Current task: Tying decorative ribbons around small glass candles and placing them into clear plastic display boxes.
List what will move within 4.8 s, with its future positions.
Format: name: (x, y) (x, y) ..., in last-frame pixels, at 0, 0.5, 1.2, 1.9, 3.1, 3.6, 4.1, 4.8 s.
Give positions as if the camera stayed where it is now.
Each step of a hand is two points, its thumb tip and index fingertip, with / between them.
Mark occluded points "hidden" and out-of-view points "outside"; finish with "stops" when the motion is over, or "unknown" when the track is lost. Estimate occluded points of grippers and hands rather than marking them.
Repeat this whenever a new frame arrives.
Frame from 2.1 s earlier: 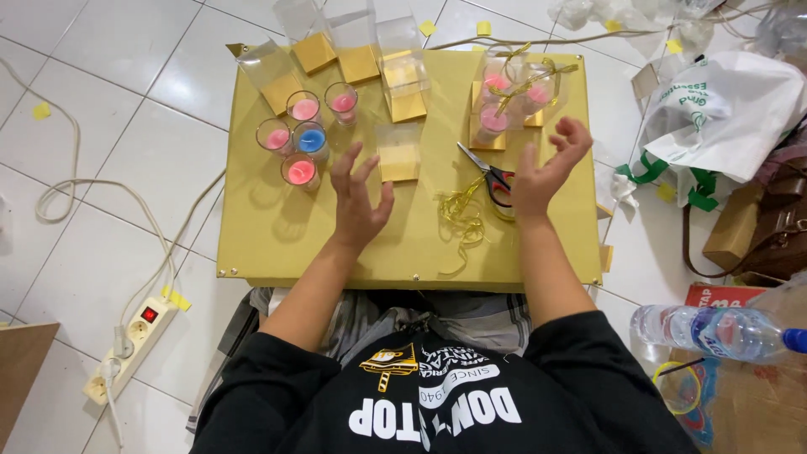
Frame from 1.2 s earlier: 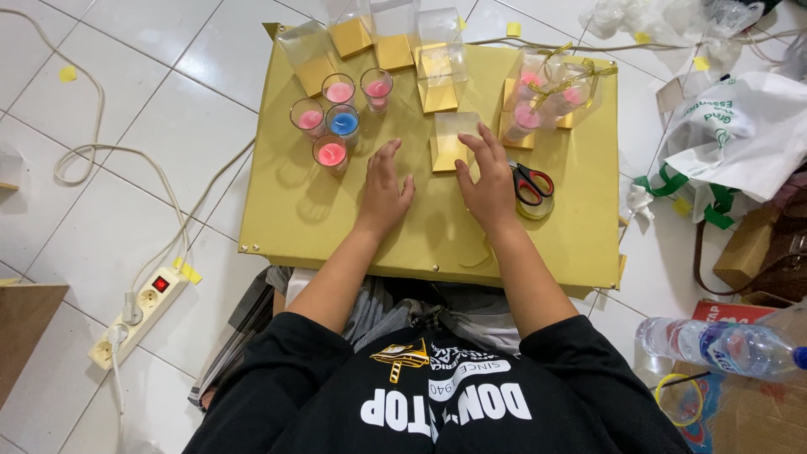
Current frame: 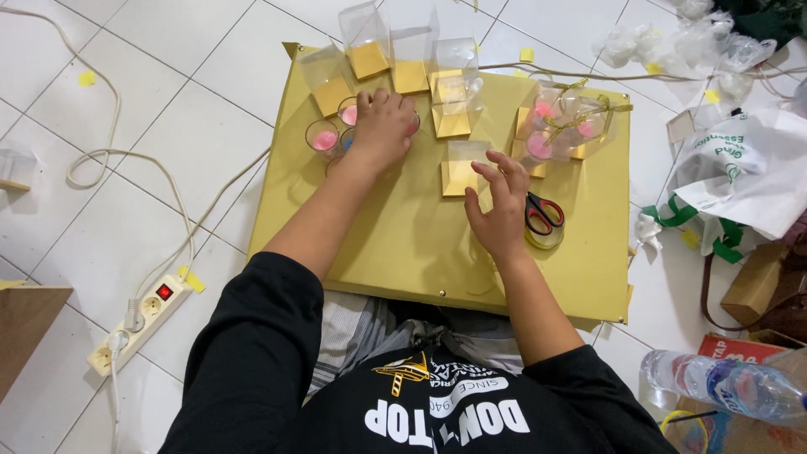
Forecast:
pink candle in glass: (409, 122) (418, 166) (416, 171) (423, 135) (479, 170) (478, 174) (477, 173) (481, 165)
left hand: (404, 140)/(405, 108) (407, 183)/(425, 157) (423, 184)/(407, 127) (405, 120)/(411, 104) (467, 154)/(476, 136) (473, 164)/(478, 138) (465, 159)/(476, 137) (481, 186)/(470, 120)
right hand: (469, 188)/(472, 163) (466, 190)/(469, 167) (476, 187)/(470, 179) (455, 198)/(462, 162) (476, 172)/(488, 133) (492, 167)/(490, 141) (500, 159)/(493, 134) (490, 172)/(498, 128)

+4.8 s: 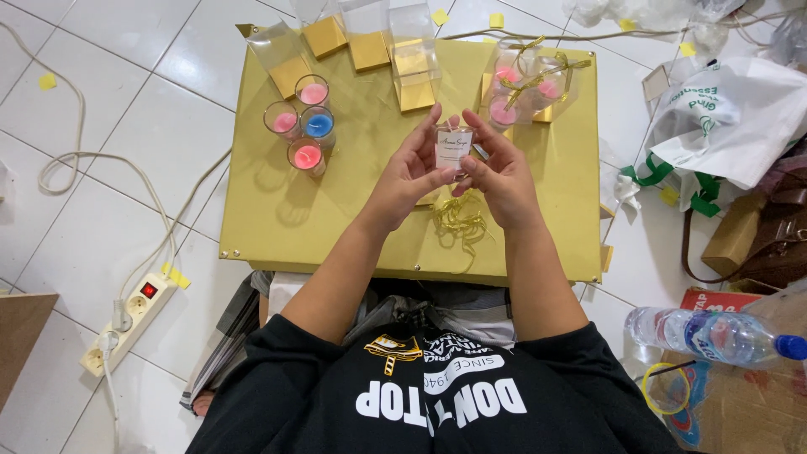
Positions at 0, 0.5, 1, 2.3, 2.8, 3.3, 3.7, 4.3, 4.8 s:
pink candle in glass: (453, 151) (454, 154) (452, 155) (450, 156) (448, 157) (452, 158) (466, 147) (465, 179) (448, 182)
clear plastic box with gold base: (427, 195) (427, 195) (427, 195) (427, 195) (427, 195) (427, 195) (427, 195) (427, 195) (415, 180)
left hand: (454, 173)/(438, 105) (457, 178)/(441, 111) (454, 178)/(441, 114) (448, 165)/(442, 117) (442, 161)/(438, 116) (452, 169)/(441, 113) (458, 177)/(438, 111) (426, 200)/(403, 173) (431, 195)/(402, 166)
right hand: (464, 158)/(469, 111) (459, 165)/(467, 112) (473, 151)/(468, 112) (471, 149)/(468, 114) (468, 164)/(467, 114) (473, 149)/(463, 114) (467, 155)/(483, 107) (452, 196)/(461, 158) (435, 199)/(444, 164)

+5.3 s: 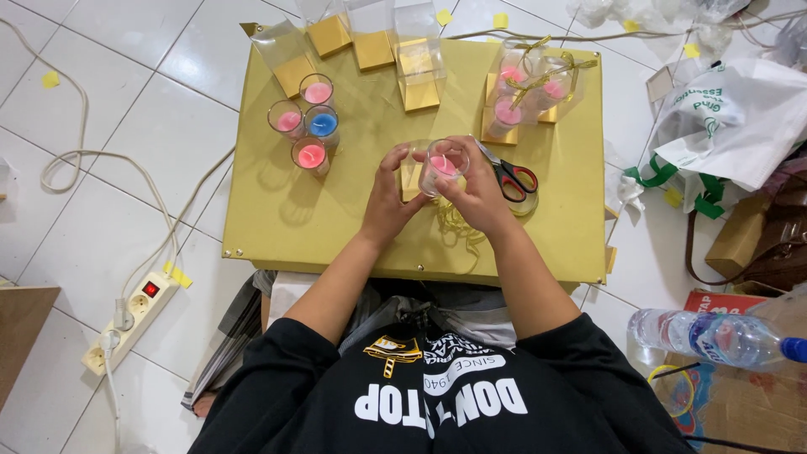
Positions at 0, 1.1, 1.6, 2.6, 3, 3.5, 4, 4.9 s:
pink candle in glass: (443, 166) (402, 186) (409, 160) (443, 151) (436, 164) (443, 152) (469, 155) (482, 143)
clear plastic box with gold base: (415, 175) (412, 193) (421, 188) (424, 182) (419, 189) (422, 186) (428, 169) (437, 145)
left hand: (435, 194)/(405, 150) (434, 200)/(397, 140) (441, 202)/(403, 152) (442, 203)/(403, 141) (441, 198)/(406, 154) (441, 196)/(412, 163) (442, 186)/(412, 172) (420, 178)/(423, 144)
right hand: (431, 181)/(437, 147) (396, 214)/(398, 161) (404, 186)/(416, 135) (439, 158)/(450, 139) (438, 163)/(440, 148) (452, 156)/(455, 134) (474, 169)/(477, 136) (497, 143)/(494, 125)

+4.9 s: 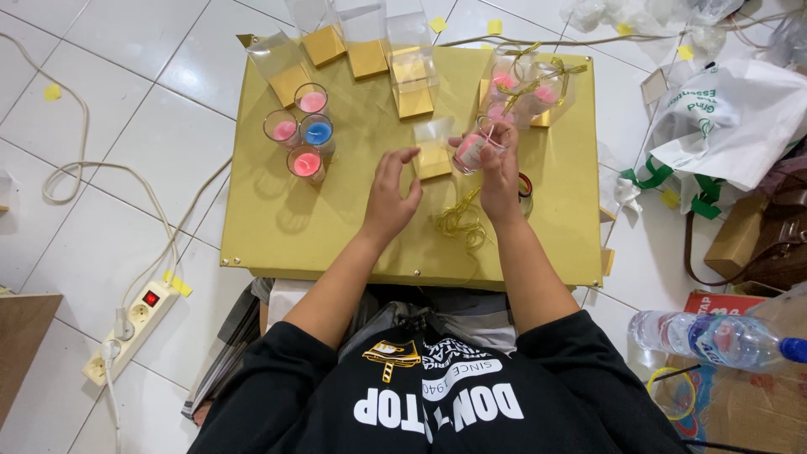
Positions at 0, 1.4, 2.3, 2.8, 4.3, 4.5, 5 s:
pink candle in glass: (477, 148) (450, 132) (458, 152) (472, 140) (468, 127) (459, 141) (448, 148)
clear plastic box with gold base: (432, 150) (445, 172) (448, 171) (449, 169) stops
left hand: (416, 183)/(419, 149) (450, 181)/(433, 162) (451, 179)/(436, 167) (451, 176)/(441, 154) (442, 186)/(442, 174) (441, 186)/(444, 172) (438, 184)/(454, 173)
right hand: (491, 148)/(489, 129) (439, 152)/(459, 115) (449, 168)/(464, 135) (463, 145)/(479, 119) (461, 146)/(469, 99) (460, 161)/(461, 118) (453, 167)/(445, 129)

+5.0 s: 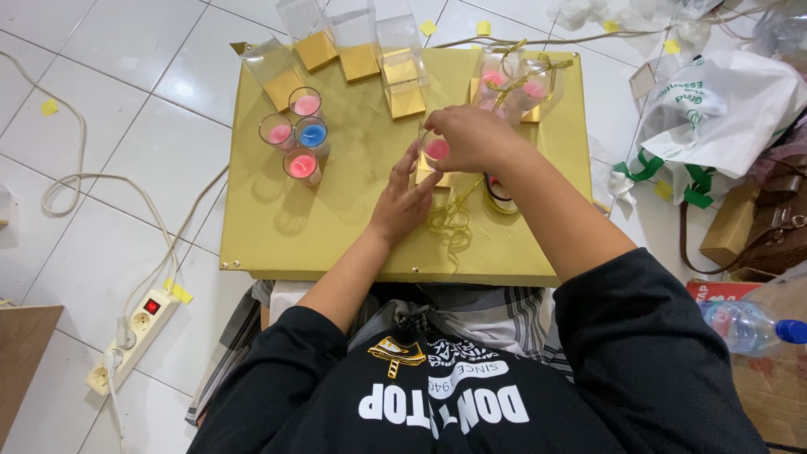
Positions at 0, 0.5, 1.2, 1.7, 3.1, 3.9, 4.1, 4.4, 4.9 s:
left hand: (428, 184)/(443, 172) (427, 182)/(443, 168) (432, 182)/(421, 156) (440, 181)/(418, 144) (428, 181)/(411, 149) (439, 182)/(420, 144) (439, 183)/(420, 144) (440, 186)/(422, 144) (444, 189)/(418, 140)
right hand: (442, 167)/(433, 130) (439, 175)/(436, 137) (456, 169)/(475, 133) (495, 191)/(502, 174) (494, 195)/(511, 183) (494, 196)/(513, 178) (494, 195)/(514, 178) (494, 196)/(514, 178) (495, 202)/(517, 173)

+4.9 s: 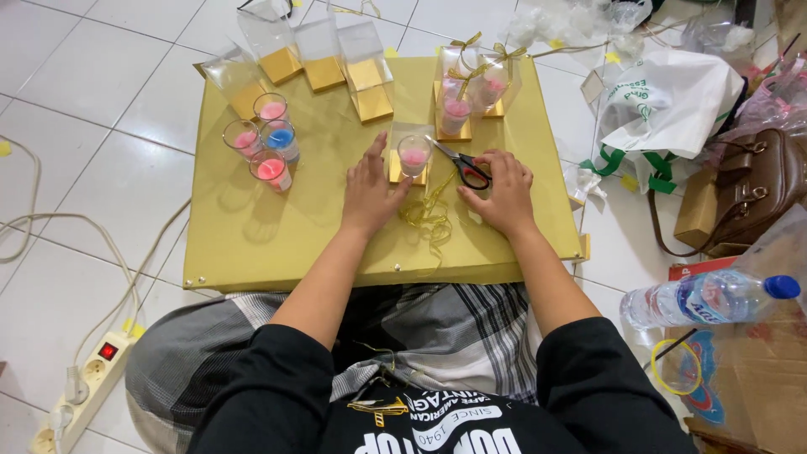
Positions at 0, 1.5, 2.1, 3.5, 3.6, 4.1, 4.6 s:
left hand: (411, 180)/(383, 135) (404, 180)/(385, 136) (411, 166)/(385, 112) (408, 169)/(395, 131) stops
right hand: (459, 190)/(475, 162) (463, 180)/(475, 162) (419, 156)/(425, 130) (406, 160)/(413, 143) (408, 161)/(414, 143) stops

